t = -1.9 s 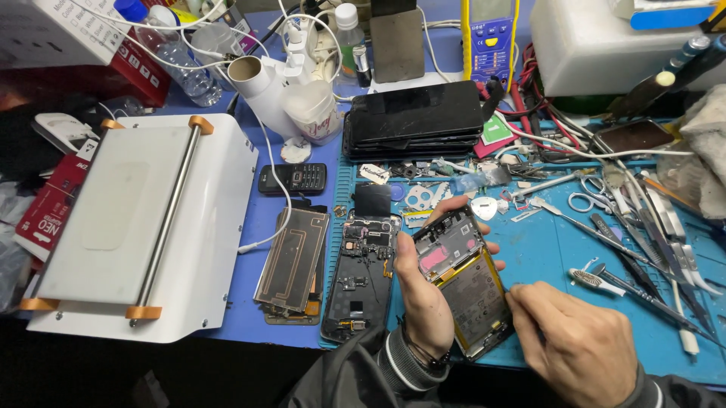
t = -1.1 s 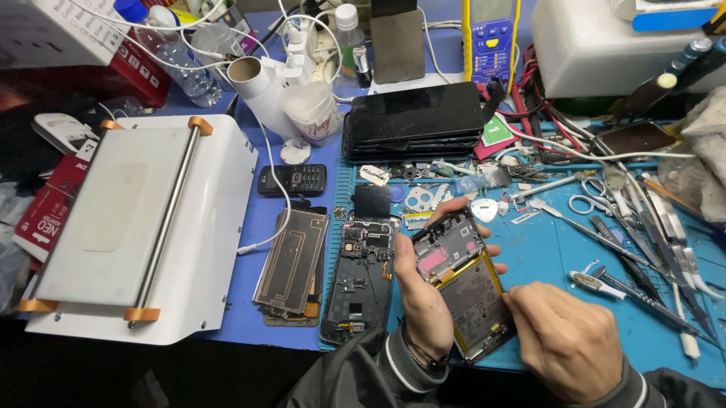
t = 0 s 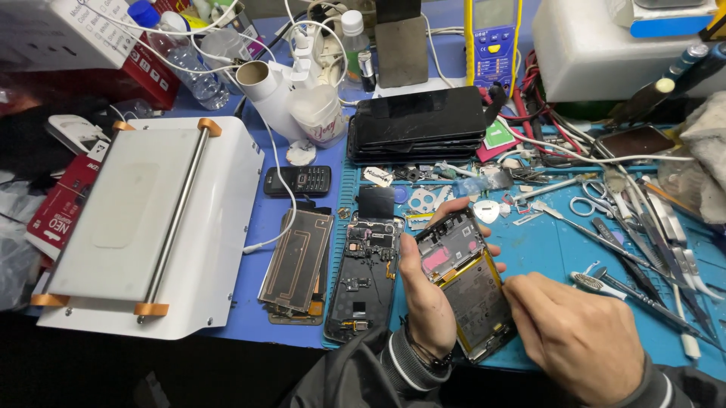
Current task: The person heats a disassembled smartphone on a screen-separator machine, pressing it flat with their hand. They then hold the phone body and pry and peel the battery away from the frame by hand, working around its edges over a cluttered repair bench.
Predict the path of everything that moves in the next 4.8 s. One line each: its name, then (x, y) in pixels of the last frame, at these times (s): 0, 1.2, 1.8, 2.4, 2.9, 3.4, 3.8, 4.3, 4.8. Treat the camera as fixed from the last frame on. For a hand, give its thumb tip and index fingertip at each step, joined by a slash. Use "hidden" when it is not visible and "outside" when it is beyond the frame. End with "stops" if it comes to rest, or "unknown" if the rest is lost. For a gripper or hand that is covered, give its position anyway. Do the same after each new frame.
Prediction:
left hand: (401, 238)/(466, 200) (401, 239)/(465, 202) (403, 239)/(470, 203) (409, 241)/(473, 208) (406, 245)/(470, 212) (413, 247)/(477, 215) stops
right hand: (519, 299)/(514, 292) (520, 307)/(513, 293) (517, 304)/(513, 295) (513, 296)/(505, 284) (525, 313)/(523, 312) (529, 303)/(529, 303) (528, 309)/(528, 311) (528, 313)/(525, 309) (520, 299)/(521, 294)

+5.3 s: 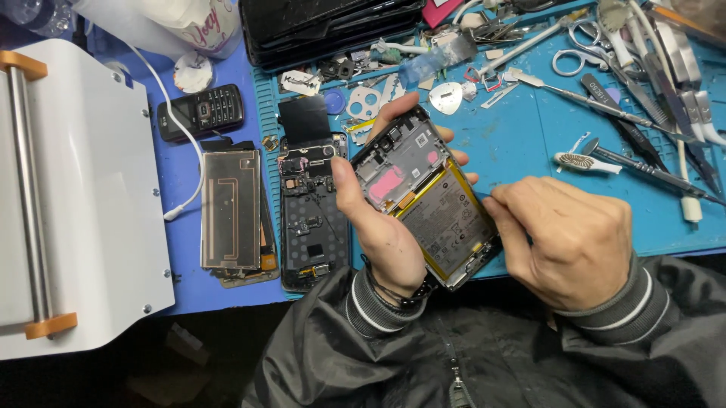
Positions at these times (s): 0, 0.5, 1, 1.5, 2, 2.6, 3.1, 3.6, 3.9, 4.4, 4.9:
left hand: (335, 160)/(413, 95) (336, 158)/(416, 95) (331, 160)/(413, 90) (326, 153)/(406, 81) (330, 151)/(409, 82) (326, 154)/(405, 86) (326, 153)/(406, 83) (327, 153)/(409, 84) (329, 157)/(408, 87) (328, 154)/(408, 88) (338, 150)/(417, 86)
right hand: (499, 200)/(500, 205) (487, 194)/(490, 191) (491, 184)/(488, 183) (482, 187)/(475, 180) (481, 191)/(483, 196) (486, 205)/(494, 193) (490, 192)/(490, 192) (483, 188)/(482, 182) (478, 176)/(483, 178) (481, 181)/(484, 167) (492, 199)/(489, 189)

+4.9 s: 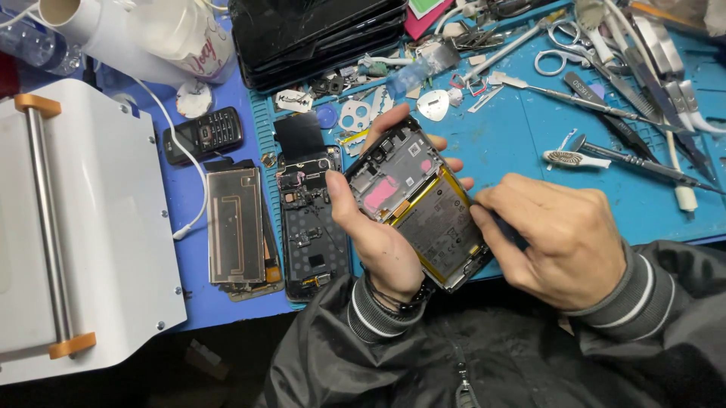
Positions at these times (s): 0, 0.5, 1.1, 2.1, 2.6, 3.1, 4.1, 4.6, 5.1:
left hand: (329, 173)/(402, 107) (339, 171)/(415, 111) (340, 171)/(417, 113) (335, 174)/(412, 113) (337, 174)/(411, 112) (338, 171)/(413, 111) (329, 167)/(400, 101) (332, 168)/(404, 102) (336, 164)/(405, 103)
right hand: (484, 210)/(480, 201) (495, 204)/(504, 212) (486, 206)/(483, 204) (492, 216)/(488, 212) (502, 206)/(509, 208) (494, 209)/(489, 205) (470, 173)/(475, 164) (482, 184)/(490, 185) (487, 207)/(490, 205)

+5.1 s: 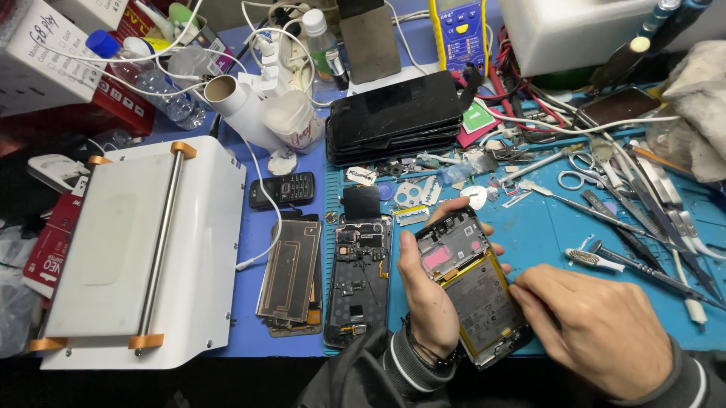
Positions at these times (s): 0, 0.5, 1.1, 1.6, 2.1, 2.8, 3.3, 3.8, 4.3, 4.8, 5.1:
right hand: (523, 296)/(525, 294) (515, 286)/(510, 278) (514, 276)/(515, 272) (514, 290)/(512, 279) (519, 278)/(519, 271) (513, 274)/(509, 255) (517, 282)/(520, 281) (508, 270)/(509, 267) (516, 287)/(525, 299) (515, 293)/(512, 279) (513, 284)/(510, 275)

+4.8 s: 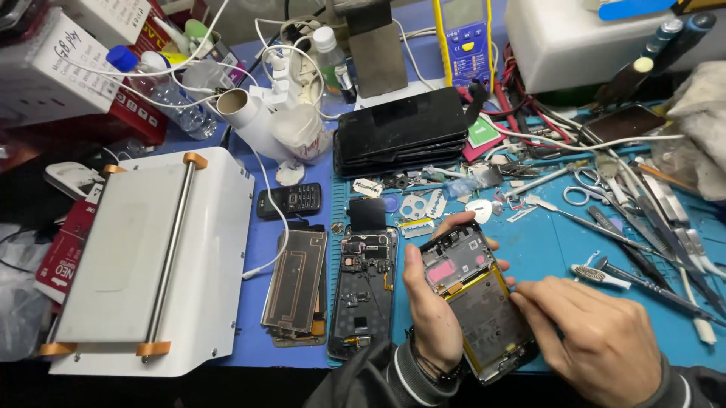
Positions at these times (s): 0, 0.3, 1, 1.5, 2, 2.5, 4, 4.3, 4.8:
left hand: (411, 248)/(470, 212) (412, 247)/(475, 213) (418, 248)/(479, 218) (423, 250)/(481, 218) (420, 247)/(480, 216) (425, 247)/(483, 218) (424, 250)/(485, 221) stops
right hand: (525, 306)/(522, 292) (524, 296)/(520, 288) (528, 285)/(539, 287) (534, 286)/(547, 298) (538, 308)/(542, 310) (543, 317)/(551, 330) (534, 305)/(528, 296) (530, 297)/(524, 290) (539, 296)/(544, 297)

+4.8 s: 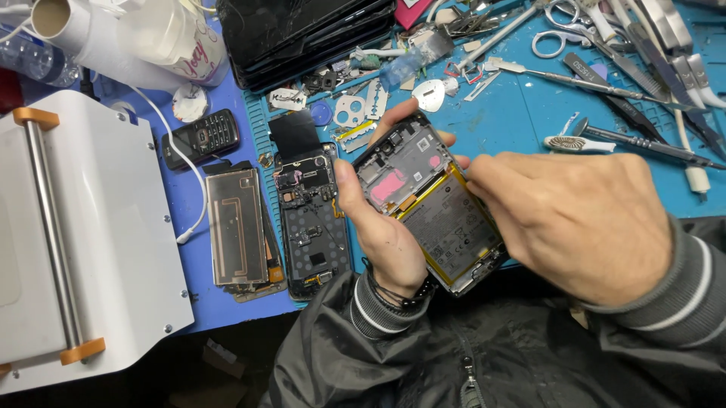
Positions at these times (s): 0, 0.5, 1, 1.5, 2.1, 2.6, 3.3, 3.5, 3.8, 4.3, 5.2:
opened smartphone body with yellow-edged battery: (428, 203) (431, 205) (432, 205) (433, 205) (426, 205) (428, 204) (425, 204) (424, 202) (425, 205) (425, 205) (426, 219)
small thin metal blade: hidden hidden (501, 206) hidden hidden (490, 208) (486, 208) (485, 207) (483, 207) (485, 209) hidden
left hand: (338, 164)/(413, 103) (339, 163)/(412, 105) (337, 160)/(413, 107) (338, 162)/(412, 105) (333, 164)/(408, 104) (338, 165)/(407, 106) (334, 164)/(406, 108) (334, 164)/(406, 106) (338, 163)/(409, 107) (337, 164)/(408, 108) (330, 163)/(398, 100)
right hand: (489, 186)/(494, 185) (499, 207)/(505, 214) (514, 233)/(510, 228) (518, 234)/(512, 227) (508, 209)/(522, 164) (503, 222)/(505, 215) (499, 221)/(496, 216) (495, 219)/(492, 214) (496, 218)/(493, 215) (497, 223)/(494, 218) (508, 236)/(501, 230)

